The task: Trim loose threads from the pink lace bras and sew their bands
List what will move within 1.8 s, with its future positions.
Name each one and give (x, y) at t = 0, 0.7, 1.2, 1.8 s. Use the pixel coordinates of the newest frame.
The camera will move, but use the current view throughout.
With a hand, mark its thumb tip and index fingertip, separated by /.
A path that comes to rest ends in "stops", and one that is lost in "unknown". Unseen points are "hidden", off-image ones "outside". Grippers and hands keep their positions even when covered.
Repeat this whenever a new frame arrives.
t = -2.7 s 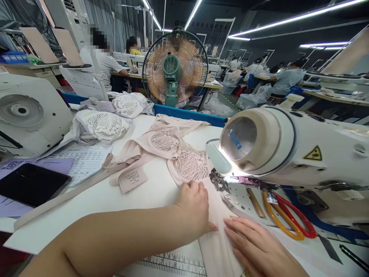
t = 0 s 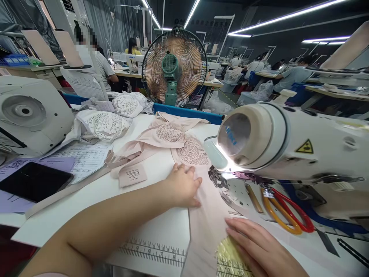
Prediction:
left hand: (200, 206)/(201, 179) (210, 225)/(208, 218) (208, 201)/(211, 197) (204, 192)/(208, 190)
right hand: (240, 248)/(225, 230) (232, 230)/(216, 214) (223, 209)/(211, 199) (250, 228)/(236, 214)

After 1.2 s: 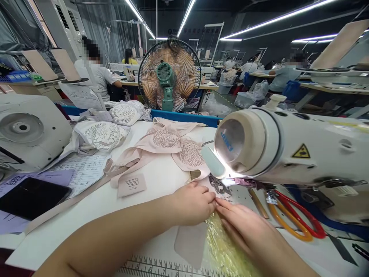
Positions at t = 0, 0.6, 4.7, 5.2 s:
pink lace bra: (187, 155) (187, 156) hidden outside
left hand: (211, 209)/(213, 205) (206, 200)/(210, 197) unknown
right hand: (227, 219)/(214, 208) (257, 239)/(241, 223) unknown

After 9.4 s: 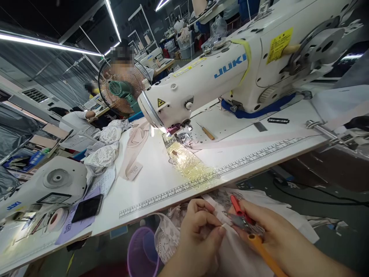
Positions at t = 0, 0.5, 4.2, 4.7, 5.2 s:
pink lace bra: (231, 246) (229, 248) (225, 268) (229, 267) outside
red and orange scissors: (251, 232) (263, 237) hidden hidden (230, 256)
left hand: (224, 226)/(223, 232) (224, 229)/(216, 225) (221, 271)/(221, 258) (223, 268)/(221, 256) (224, 276)/(221, 262)
right hand: (233, 229)/(234, 228) (237, 232)/(244, 239) unknown

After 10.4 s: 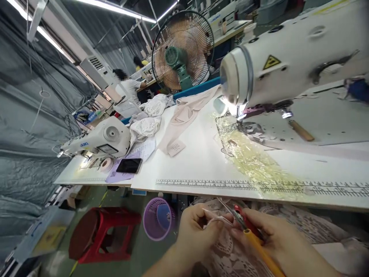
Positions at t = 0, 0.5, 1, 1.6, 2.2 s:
pink lace bra: (228, 250) (231, 248) (233, 250) (233, 250) (244, 255)
red and orange scissors: (247, 229) (248, 225) (248, 224) (250, 226) (269, 176)
left hand: (226, 222)/(218, 226) (228, 220)/(220, 225) (230, 219)/(220, 224) (236, 222)/(220, 224) (226, 218)/(214, 216)
right hand: (228, 227)/(243, 238) (228, 222)/(236, 233) (232, 231)/(236, 234) (235, 230)/(244, 236) (268, 184)/(281, 186)

